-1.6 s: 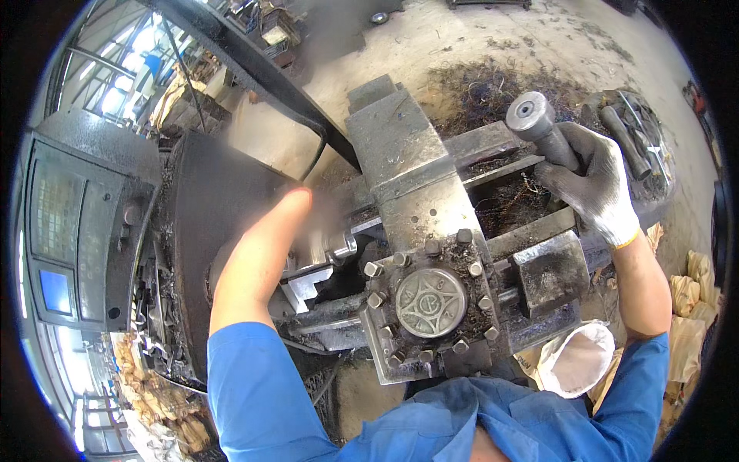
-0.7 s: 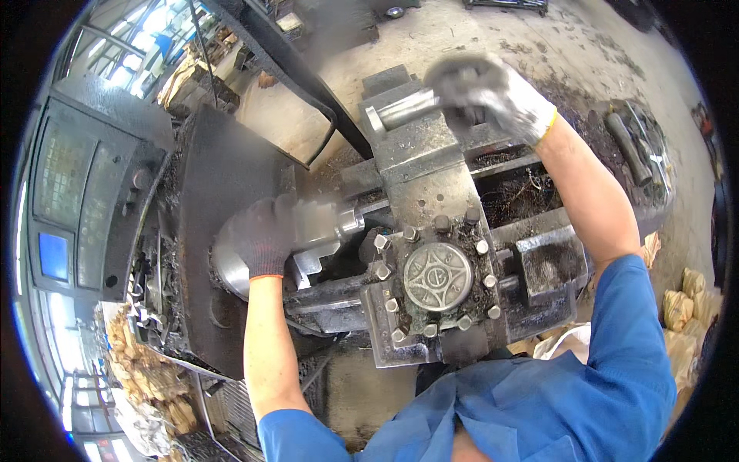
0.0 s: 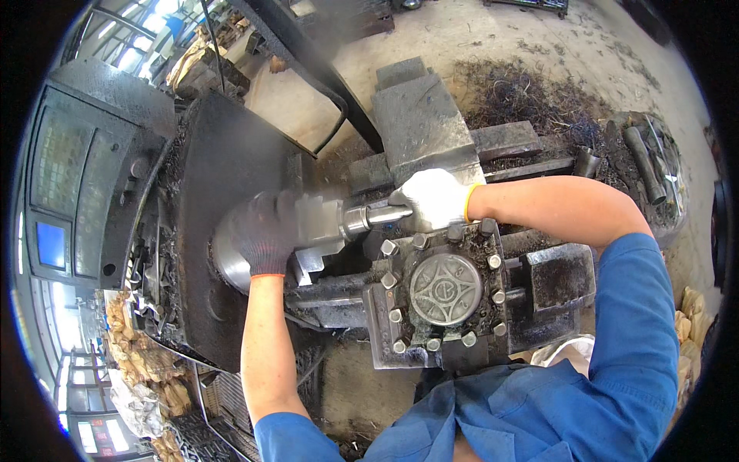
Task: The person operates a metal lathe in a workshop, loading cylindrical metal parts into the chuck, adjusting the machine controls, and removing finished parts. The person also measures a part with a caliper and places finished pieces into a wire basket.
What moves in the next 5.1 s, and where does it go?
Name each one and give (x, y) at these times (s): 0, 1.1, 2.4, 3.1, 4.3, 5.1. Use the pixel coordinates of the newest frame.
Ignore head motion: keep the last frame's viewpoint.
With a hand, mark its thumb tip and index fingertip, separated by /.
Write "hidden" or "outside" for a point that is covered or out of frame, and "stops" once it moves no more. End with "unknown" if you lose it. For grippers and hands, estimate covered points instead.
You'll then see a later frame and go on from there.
flanged solid metal plug: (390, 214) (389, 212) (593, 207) (604, 241) stops
left hand: (285, 196)/(282, 199) (284, 193)/(275, 193) (293, 197)/(282, 199) (127, 167)/(117, 163) (111, 121)/(99, 107) (92, 89)/(83, 81)
right hand: (408, 222)/(400, 210) (410, 219)/(399, 208) (584, 218)/(592, 198) (447, 219)/(460, 196) (446, 222)/(462, 211) (447, 222)/(457, 205)

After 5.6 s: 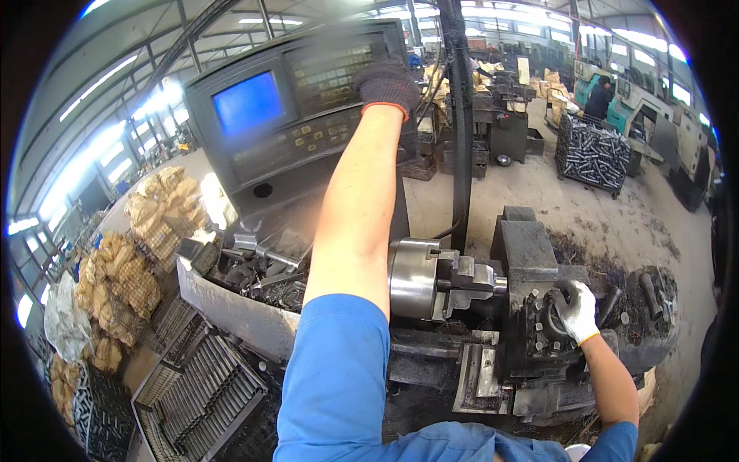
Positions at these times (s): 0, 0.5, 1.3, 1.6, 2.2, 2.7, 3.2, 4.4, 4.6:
long-handled steel socket wrench: (275, 255) (275, 255) (275, 255) (275, 255) (275, 255) (319, 237) (387, 220) (564, 258) (566, 254)
left hand: (403, 78)/(386, 62) (404, 76)/(389, 66) (369, 122)/(342, 114) (359, 132)/(336, 119) (319, 217)/(314, 211) (305, 258)/(289, 251) (309, 225)/(313, 204) (529, 246)/(512, 240) (524, 237)/(509, 235)
right hand: (557, 293)/(560, 286) (560, 293)/(561, 285) (554, 292)/(559, 285) (555, 291)/(559, 285) (556, 290)/(557, 284) (556, 291)/(556, 284) (554, 289)/(564, 269) (538, 221)/(535, 218) (541, 213)/(536, 208)

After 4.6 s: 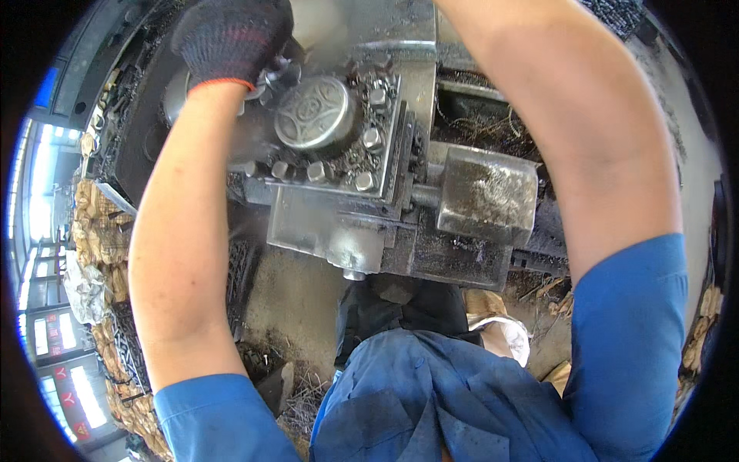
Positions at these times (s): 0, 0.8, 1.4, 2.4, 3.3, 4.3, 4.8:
long-handled steel socket wrench: (301, 16) outside hidden outside outside (263, 25) hidden
left hand: (277, 7)/(248, 15) (284, 16)/(264, 16) (262, 2)/(239, 13) (283, 2)/(253, 18) (256, 283)/(249, 264) (279, 278)/(278, 269) (264, 312)/(265, 310)
right hand: outside outside outside outside (520, 38)/(548, 51) (217, 31)/(231, 25) (100, 145)/(100, 141)

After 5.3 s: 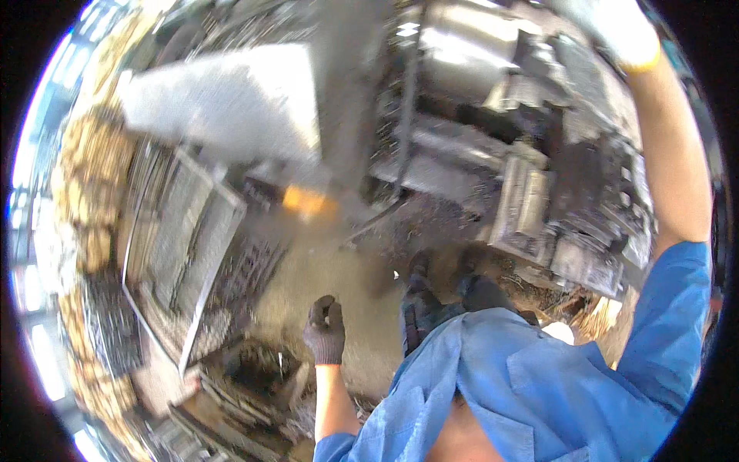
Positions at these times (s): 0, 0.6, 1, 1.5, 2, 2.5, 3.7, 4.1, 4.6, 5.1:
hollow machined metal tube: (565, 94) (565, 94) (565, 94) (565, 94) (546, 76) (544, 95) hidden (593, 237) (583, 258) (591, 254)
steel depth caliper: hidden (686, 229) (686, 229) (686, 229) (686, 229) (686, 229) (663, 222) (668, 237) hidden (686, 298)
left hand: (338, 306)/(333, 302) (315, 216)/(299, 217) (273, 220)/(256, 222) (384, 205)/(368, 193) (540, 122)/(565, 83) (532, 114)/(545, 80) (573, 141)/(562, 129) (597, 263)/(594, 239) (581, 275)/(590, 248) (580, 271)/(589, 238)
right hand: outside (689, 236)/(688, 221) (675, 241)/(671, 227) (672, 191)/(665, 178) (563, 103)/(561, 93) (543, 116)/(546, 122) (675, 248)/(672, 255) (670, 247)/(669, 246) unknown

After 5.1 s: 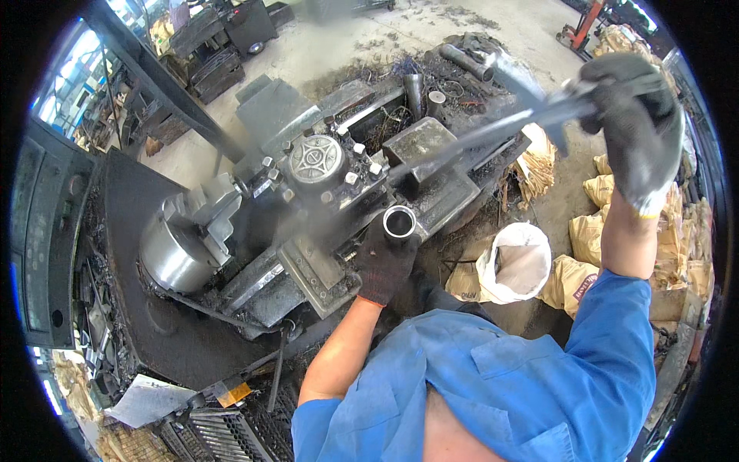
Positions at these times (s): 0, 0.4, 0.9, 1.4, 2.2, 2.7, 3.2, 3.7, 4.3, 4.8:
steel depth caliper: (520, 119) (387, 206) (403, 195) (397, 197) (401, 196) (401, 194) (392, 196) (392, 196) (396, 195) (473, 142)
left hand: (415, 240)/(389, 215) (425, 248)/(366, 209) (423, 213)/(390, 190) (425, 216)/(384, 191) (431, 219)/(385, 192) (430, 219)/(384, 192) (425, 219)/(384, 193) (425, 219)/(382, 192) (424, 220)/(376, 189) (388, 178)/(375, 162)
right hand: (601, 92)/(584, 70) (414, 202)/(419, 187) (394, 215)/(406, 197) (385, 219)/(400, 204) (395, 203)/(407, 194) (393, 200)/(409, 192) (385, 216)/(393, 199) (384, 211)/(395, 202) (388, 216)/(400, 205) (519, 124)/(499, 110)

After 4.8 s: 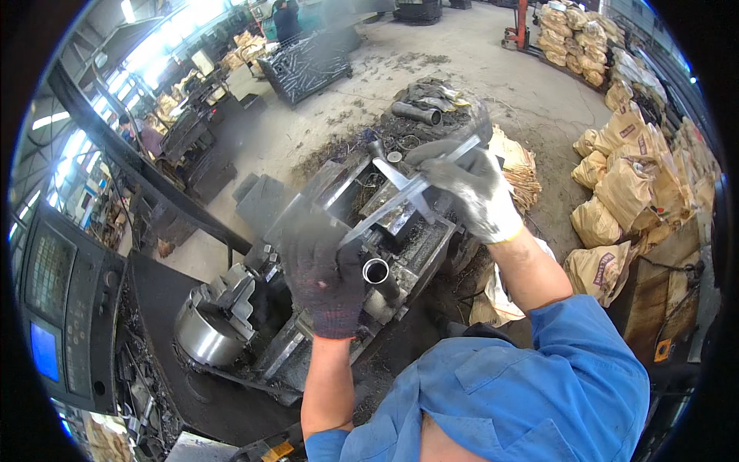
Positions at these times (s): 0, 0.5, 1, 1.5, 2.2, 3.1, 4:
hollow machined metal tube: (380, 278) (380, 278) (380, 278) (380, 278) (380, 278) (400, 247) hidden
steel depth caliper: (409, 191) (397, 200) (396, 203) (394, 205) (436, 138) (427, 99) (427, 99)
left hand: (352, 239)/(339, 230) (334, 235)/(325, 226) (334, 236)/(326, 228) (336, 237)/(325, 232) (351, 302)/(319, 283) (426, 235)/(420, 228) (187, 380)/(158, 373)
right hand: (427, 165)/(412, 160) (424, 179)/(407, 174) (424, 183)/(406, 179) (422, 186)/(404, 182) (474, 134)/(468, 129) (468, 135)/(460, 130) (402, 193)/(400, 176)

